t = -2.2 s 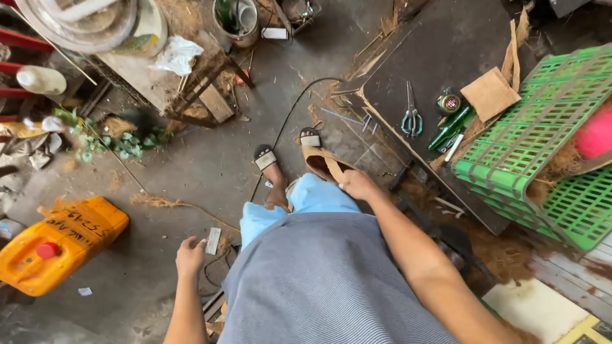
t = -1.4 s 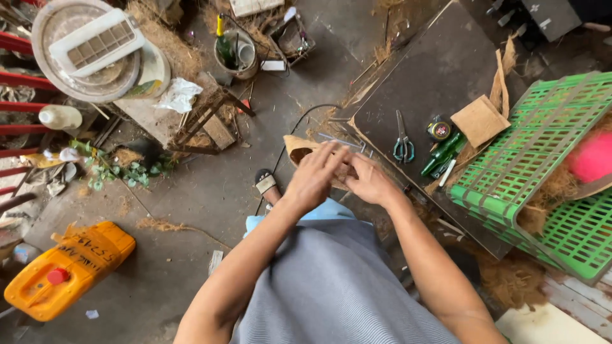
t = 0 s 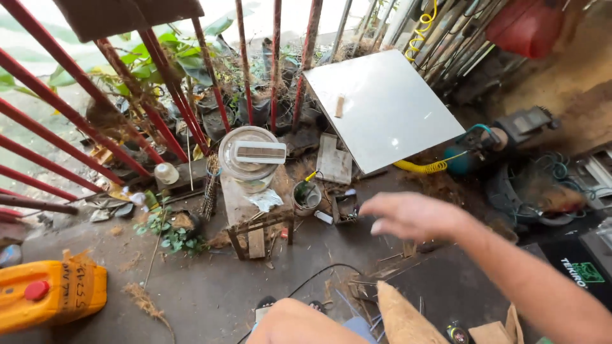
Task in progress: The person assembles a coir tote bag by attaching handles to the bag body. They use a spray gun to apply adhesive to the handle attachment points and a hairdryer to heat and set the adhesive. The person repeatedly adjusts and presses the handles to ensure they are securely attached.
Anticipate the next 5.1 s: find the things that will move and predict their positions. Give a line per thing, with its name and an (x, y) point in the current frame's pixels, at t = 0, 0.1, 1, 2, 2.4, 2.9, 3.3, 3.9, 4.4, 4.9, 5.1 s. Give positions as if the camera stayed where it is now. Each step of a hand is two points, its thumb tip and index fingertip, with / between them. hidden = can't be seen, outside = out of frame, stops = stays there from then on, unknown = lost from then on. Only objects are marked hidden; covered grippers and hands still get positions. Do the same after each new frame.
large coir tote bag: hidden hidden outside (405, 287) (429, 308) (486, 336) (436, 321) (425, 303) (418, 305) (416, 309) (412, 312)
right hand: (373, 229)/(361, 212) (355, 280)/(343, 277) (343, 272)/(341, 268) (421, 305)/(442, 297) (428, 336)/(447, 316) outside/(514, 342) outside (454, 320)/(458, 325) (440, 320)/(441, 321) (434, 323)/(434, 326) (428, 330)/(428, 333)

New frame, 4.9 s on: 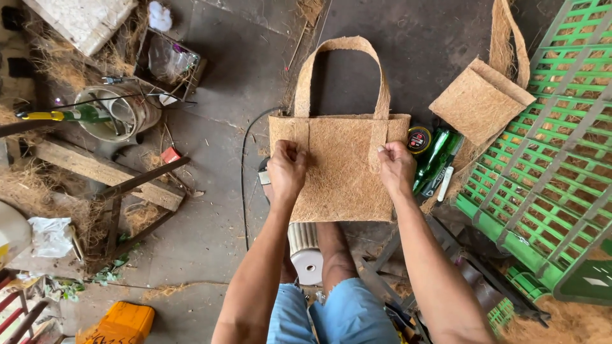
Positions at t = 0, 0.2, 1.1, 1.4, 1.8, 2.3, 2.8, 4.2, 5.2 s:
large coir tote bag: (339, 168) (340, 167) (337, 167) (335, 168) (335, 169) (334, 169) (332, 170) outside outside
left hand: (303, 155)/(296, 150) (302, 151)/(299, 148) (299, 153)/(266, 134) (302, 153)/(269, 134) (303, 155)/(271, 136) (304, 155)/(272, 139) (303, 156)/(269, 141) outside outside
right hand: (377, 150)/(380, 151) (379, 151)/(382, 151) (379, 156)/(382, 157) (336, 152)/(336, 149) (316, 115)/(314, 114) (313, 113)/(313, 115) (348, 134)/(349, 124) outside unknown

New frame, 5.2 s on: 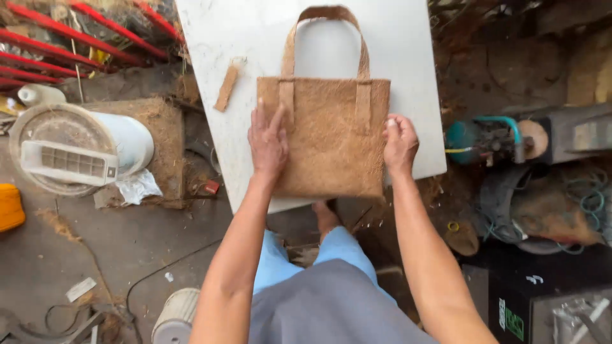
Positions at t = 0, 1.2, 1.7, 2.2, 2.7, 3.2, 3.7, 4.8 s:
large coir tote bag: (325, 139) (323, 134) (325, 136) (327, 138) (329, 137) (330, 151) (341, 150) (334, 148)
left hand: (282, 132)/(284, 109) (297, 144)/(294, 125) (294, 142)/(290, 127) (285, 138)/(280, 125) (275, 143)/(261, 126) (281, 158)/(265, 148) (300, 181)/(267, 174) (300, 147)/(298, 145)
right hand: (392, 122)/(389, 118) (361, 136)/(359, 127) (359, 142)/(360, 128) (393, 150)/(393, 140) (381, 158)/(389, 144) (381, 166)/(392, 153) (407, 148)/(405, 137) (369, 135)/(372, 139)

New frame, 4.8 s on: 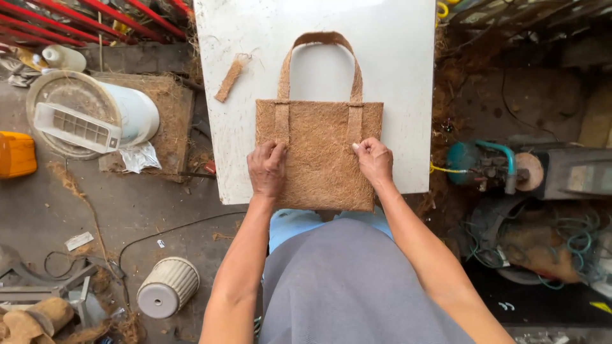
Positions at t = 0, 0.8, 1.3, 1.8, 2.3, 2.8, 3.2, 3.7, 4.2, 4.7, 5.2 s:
large coir tote bag: (318, 155) (318, 153) (314, 151) (315, 152) (313, 152) (316, 151) (316, 151) (317, 153) (319, 152) (324, 144) (328, 140)
left hand: (286, 149)/(284, 147) (272, 137)/(270, 129) (330, 143)/(328, 126) (352, 121)/(355, 99) (352, 119)/(356, 101) (309, 117)/(313, 101) (272, 141)/(268, 138) (282, 150)/(268, 142) (269, 145)/(257, 127) (303, 152)/(294, 131) (359, 163)/(358, 132)
right hand: (355, 147)/(357, 151) (377, 123)/(376, 123) (357, 95)/(359, 98) (356, 95)/(360, 99) (355, 93)/(360, 99) (360, 143)/(362, 142) (356, 149)/(357, 151) (356, 147)/(361, 151) (375, 143)/(384, 134) (380, 131)/(378, 116) (366, 144)/(362, 130)

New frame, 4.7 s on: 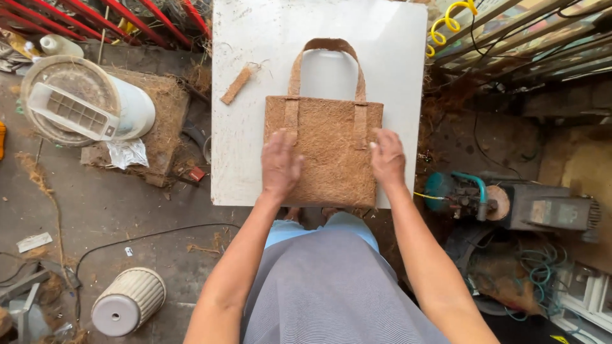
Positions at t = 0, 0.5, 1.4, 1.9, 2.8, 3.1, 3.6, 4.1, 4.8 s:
left hand: (302, 157)/(295, 136) (352, 174)/(353, 145) (353, 177)/(352, 151) (454, 226)/(453, 228) (443, 219)/(438, 221) (430, 224)/(432, 221) (327, 193)/(332, 169) (313, 193)/(309, 167) (321, 167)/(323, 148)
right hand: (374, 144)/(373, 130) (360, 156)/(357, 143) (390, 177)/(386, 170) (330, 342)/(280, 342) outside/(336, 319) outside/(302, 335) (377, 170)/(381, 153) (337, 164)/(349, 149) (403, 128)/(419, 107)

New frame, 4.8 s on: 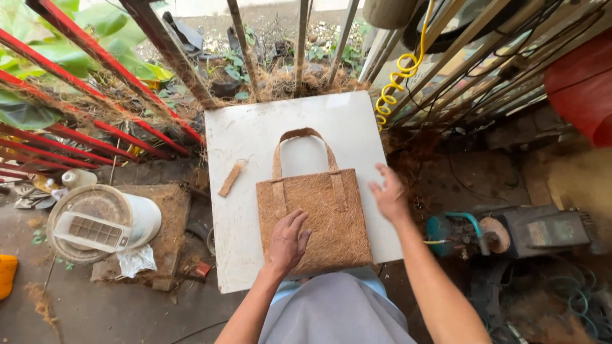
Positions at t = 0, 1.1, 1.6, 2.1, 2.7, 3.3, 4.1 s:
metal spray gun with yellow hose: (390, 13) outside (421, 9) (440, 42) (407, 208) (404, 222) (400, 225)
left hand: (309, 232)/(308, 215) (360, 227)/(353, 217) (347, 241)/(340, 232) (337, 247)/(327, 236) (345, 220)/(341, 204) (342, 213)/(342, 210) (339, 204)/(331, 185)
right hand: (370, 183)/(378, 165) outside unknown

